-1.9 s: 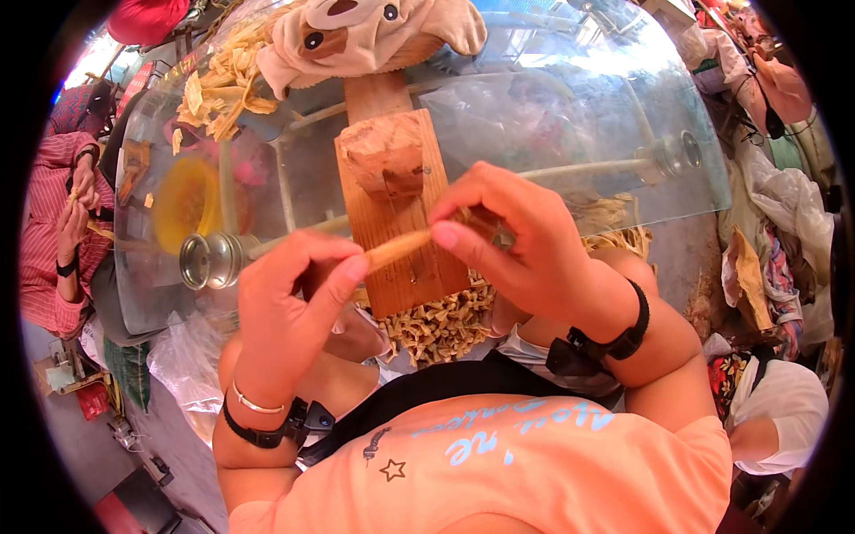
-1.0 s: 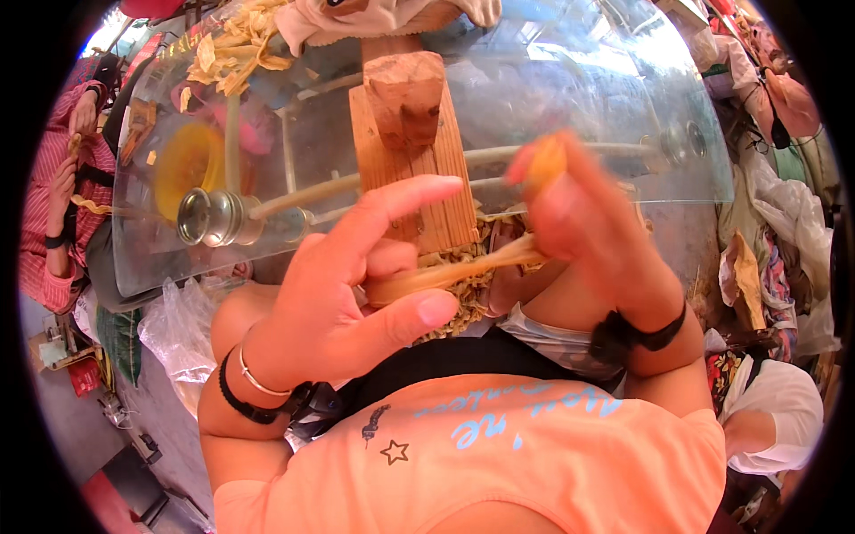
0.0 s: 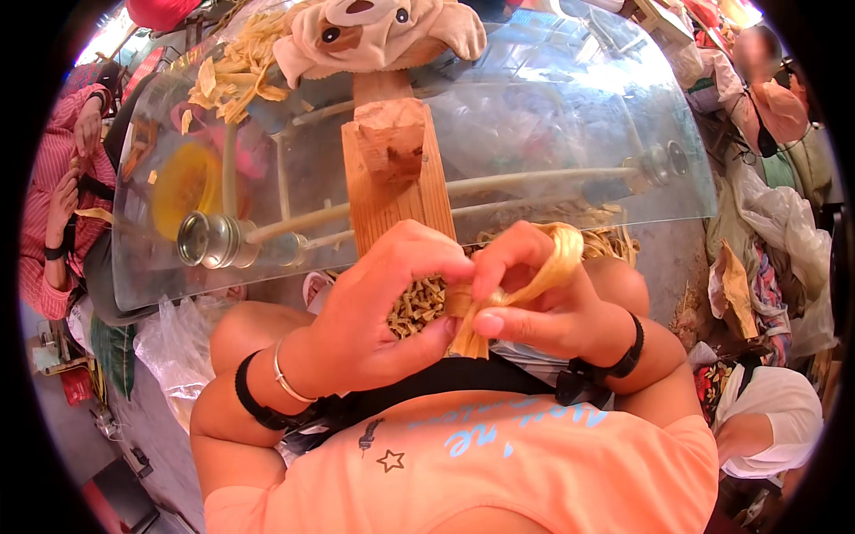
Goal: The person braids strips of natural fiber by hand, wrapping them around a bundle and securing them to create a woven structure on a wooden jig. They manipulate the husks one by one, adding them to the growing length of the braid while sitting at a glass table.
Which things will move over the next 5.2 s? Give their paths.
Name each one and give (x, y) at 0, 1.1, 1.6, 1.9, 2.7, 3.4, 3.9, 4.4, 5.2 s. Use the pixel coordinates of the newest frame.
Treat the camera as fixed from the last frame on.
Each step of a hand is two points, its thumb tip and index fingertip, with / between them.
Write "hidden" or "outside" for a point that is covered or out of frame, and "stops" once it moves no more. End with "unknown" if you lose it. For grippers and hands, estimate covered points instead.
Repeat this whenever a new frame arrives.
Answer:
long pale yellow fiber strip: (521, 287) (490, 277) (527, 288) (525, 291) (480, 310) (425, 259) (489, 299) (473, 372) (519, 312)
left hand: (448, 318)/(462, 262) (454, 324)/(419, 224) (413, 314)/(447, 277) (410, 326)/(444, 301) (451, 348)/(433, 330) (383, 268)/(384, 220) (440, 333)/(444, 272) (494, 350)/(506, 294) (438, 327)/(445, 279)
right hand: (479, 331)/(472, 299) (509, 254)/(469, 250) (457, 313)/(456, 311) (452, 310)/(468, 314) (440, 340)/(432, 273) (434, 303)/(425, 255) (562, 217)/(514, 205) (453, 422)/(447, 417) (460, 339)/(468, 311)

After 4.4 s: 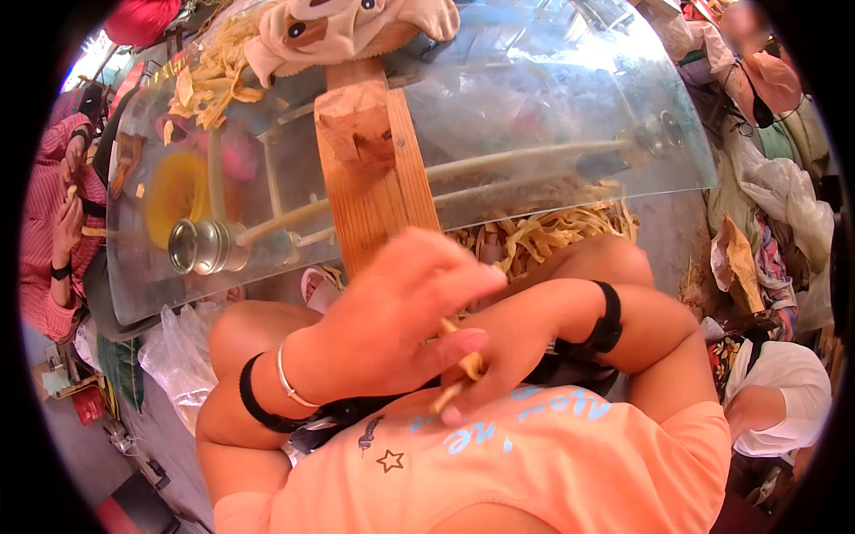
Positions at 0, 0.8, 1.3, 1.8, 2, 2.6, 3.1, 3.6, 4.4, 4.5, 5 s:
long pale yellow fiber strip: (466, 363) (508, 298) (508, 318) (518, 317) (518, 310) (419, 293) (384, 223) (396, 295) (461, 308) (455, 306) (476, 270)
left hand: (484, 340)/(493, 280) (425, 318)/(427, 267) (431, 289)/(427, 269) (426, 318)/(427, 277) (415, 319)/(422, 287) (396, 330)/(375, 241) (345, 237)/(331, 235) (370, 286)/(362, 255) (386, 385)/(374, 359) (382, 377)/(371, 351) (432, 345)/(408, 322)
right hand: (449, 415)/(445, 409) (446, 330)/(452, 300) (445, 308)/(466, 283) (436, 297)/(459, 287) (439, 297)/(460, 289) (487, 384)/(486, 331) (425, 201)/(436, 186) (390, 314)/(386, 257) (516, 237)/(511, 281) (498, 256)/(497, 282) (447, 310)/(470, 340)

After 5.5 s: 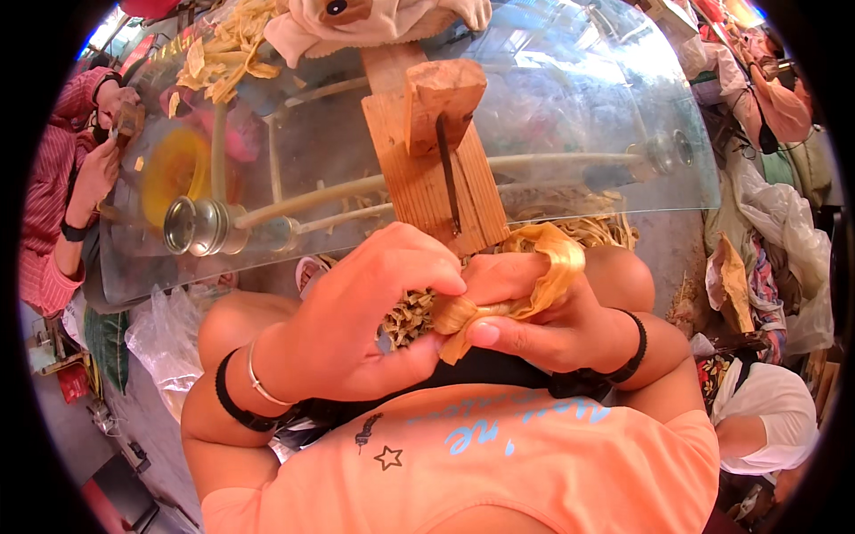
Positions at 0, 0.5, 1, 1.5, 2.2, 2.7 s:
long pale yellow fiber strip: (521, 300) (537, 319) (521, 283) (553, 289) (462, 298) (451, 301)
left hand: (434, 335)/(455, 287) (444, 311)/(454, 291) (438, 347)/(429, 280) (415, 312)/(456, 288) (402, 310)/(417, 281) (389, 324)/(387, 308)
right hand: (471, 345)/(453, 326) (462, 303)/(510, 301) (538, 245)/(531, 287) (495, 327)/(513, 337) (484, 294)/(504, 326) (470, 302)/(501, 341)

